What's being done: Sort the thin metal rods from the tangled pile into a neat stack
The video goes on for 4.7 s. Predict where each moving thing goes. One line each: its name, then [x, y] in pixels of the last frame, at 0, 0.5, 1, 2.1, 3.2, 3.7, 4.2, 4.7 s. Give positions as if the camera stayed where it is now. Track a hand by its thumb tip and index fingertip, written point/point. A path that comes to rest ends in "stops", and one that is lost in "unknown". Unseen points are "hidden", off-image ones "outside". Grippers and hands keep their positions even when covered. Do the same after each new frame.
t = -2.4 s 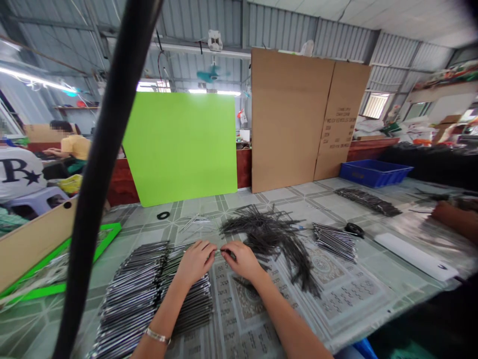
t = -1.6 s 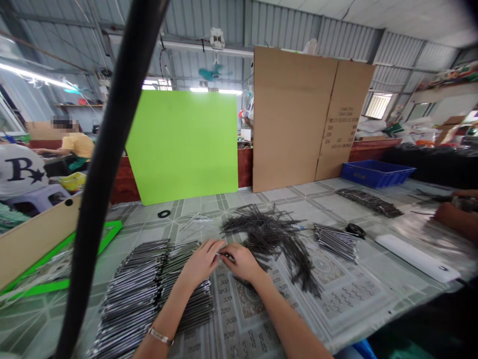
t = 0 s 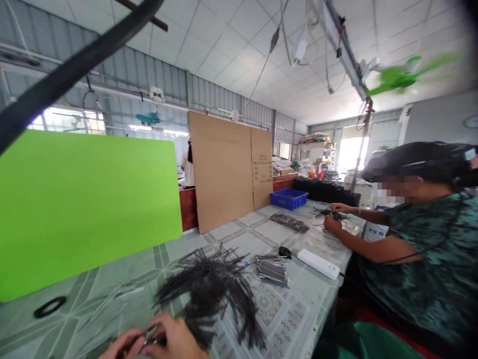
thin silver rod: [148, 337] hidden hidden hidden [124, 335] [117, 352] [126, 346] [125, 351]

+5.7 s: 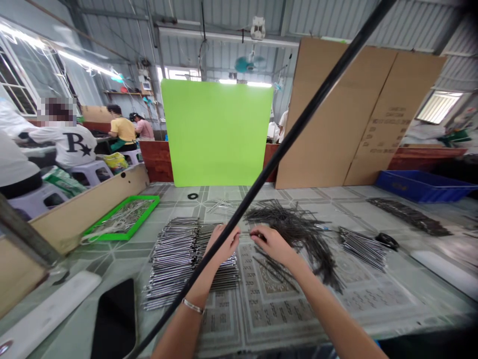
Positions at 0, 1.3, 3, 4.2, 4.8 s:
thin silver rod: hidden hidden hidden [221, 278] [211, 278]
left hand: [237, 236]/[241, 235] [186, 262]/[188, 257] [201, 278]/[205, 275] [210, 264]/[209, 274] [205, 265]/[204, 275]
right hand: [253, 237]/[249, 236] [209, 261]/[209, 256] [244, 218]/[243, 218] [255, 283]/[251, 281] [244, 291]/[240, 289]

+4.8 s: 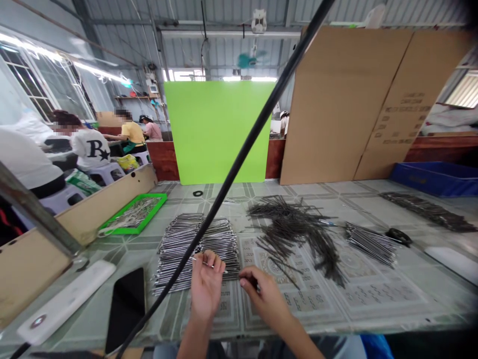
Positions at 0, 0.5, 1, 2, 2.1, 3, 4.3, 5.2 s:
thin silver rod: [210, 266] [232, 270] hidden hidden hidden hidden hidden hidden
thin silver rod: hidden hidden hidden [240, 242] [229, 253] [221, 268] [224, 272] [218, 278]
thin black strip: hidden hidden hidden hidden hidden [273, 263] [248, 269] [241, 275]
left hand: [204, 255]/[204, 264] [229, 269]/[237, 265] [209, 273]/[210, 264] [218, 258]/[211, 244] [218, 253]/[211, 241] [204, 260]/[213, 279] [204, 260]/[213, 283] [212, 264]/[224, 276]

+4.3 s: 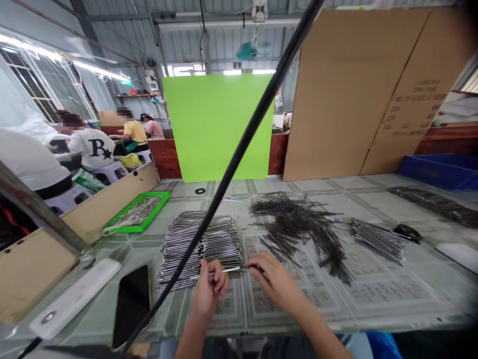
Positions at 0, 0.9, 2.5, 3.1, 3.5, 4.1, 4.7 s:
thin black strip: hidden hidden hidden hidden hidden [250, 226] [238, 249]
left hand: [206, 259]/[216, 282] [214, 263]/[227, 275] [219, 269]/[219, 254] [216, 271]/[217, 254] [221, 275]/[218, 259] [219, 271]/[218, 255] [221, 270]/[222, 254]
right hand: [253, 268]/[246, 269] [244, 275]/[239, 275] unknown

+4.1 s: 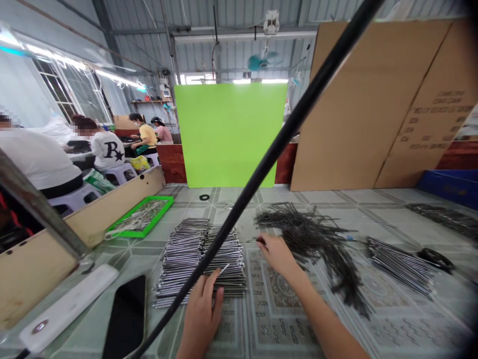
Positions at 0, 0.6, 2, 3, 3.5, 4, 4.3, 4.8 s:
thin silver rod: [222, 270] [228, 274] [211, 253] hidden hidden hidden hidden hidden
thin silver rod: hidden hidden hidden hidden [238, 234] [243, 223] [247, 226] [250, 228]
thin black strip: [255, 240] [241, 267] hidden hidden hidden hidden hidden hidden
left hand: [220, 289]/[220, 271] [221, 289]/[224, 270] [198, 288]/[195, 266] [208, 281]/[209, 267] [239, 246]/[239, 233] [243, 226]/[243, 229] [245, 230]/[246, 235] [245, 232]/[246, 236]
right hand: [258, 246]/[256, 246] [240, 268]/[234, 269] [214, 252]/[210, 253] unknown

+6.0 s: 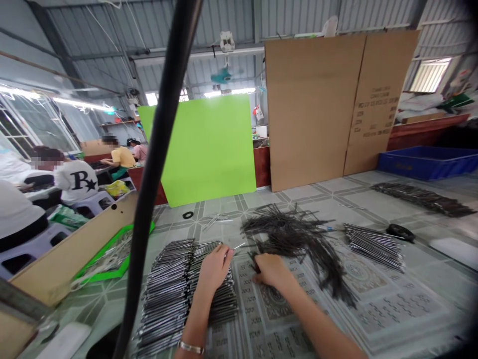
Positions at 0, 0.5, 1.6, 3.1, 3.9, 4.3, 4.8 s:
thin silver rod: [236, 247] [234, 246] [233, 249] [197, 275] hidden hidden hidden
thin silver rod: hidden hidden hidden hidden hidden [232, 237] [223, 242]
thin black strip: [254, 258] [252, 244] [249, 246] hidden hidden hidden hidden
left hand: [231, 250]/[230, 258] [228, 249]/[227, 256] [225, 248]/[223, 258] [186, 303]/[191, 294] [193, 302]/[196, 294] [228, 258]/[229, 244] [224, 249]/[225, 243]
right hand: [258, 279]/[259, 269] [256, 247]/[253, 244] [250, 247]/[246, 247] [200, 274]/[198, 273] [236, 226]/[233, 227] [241, 238]/[239, 234] [260, 246]/[261, 243]

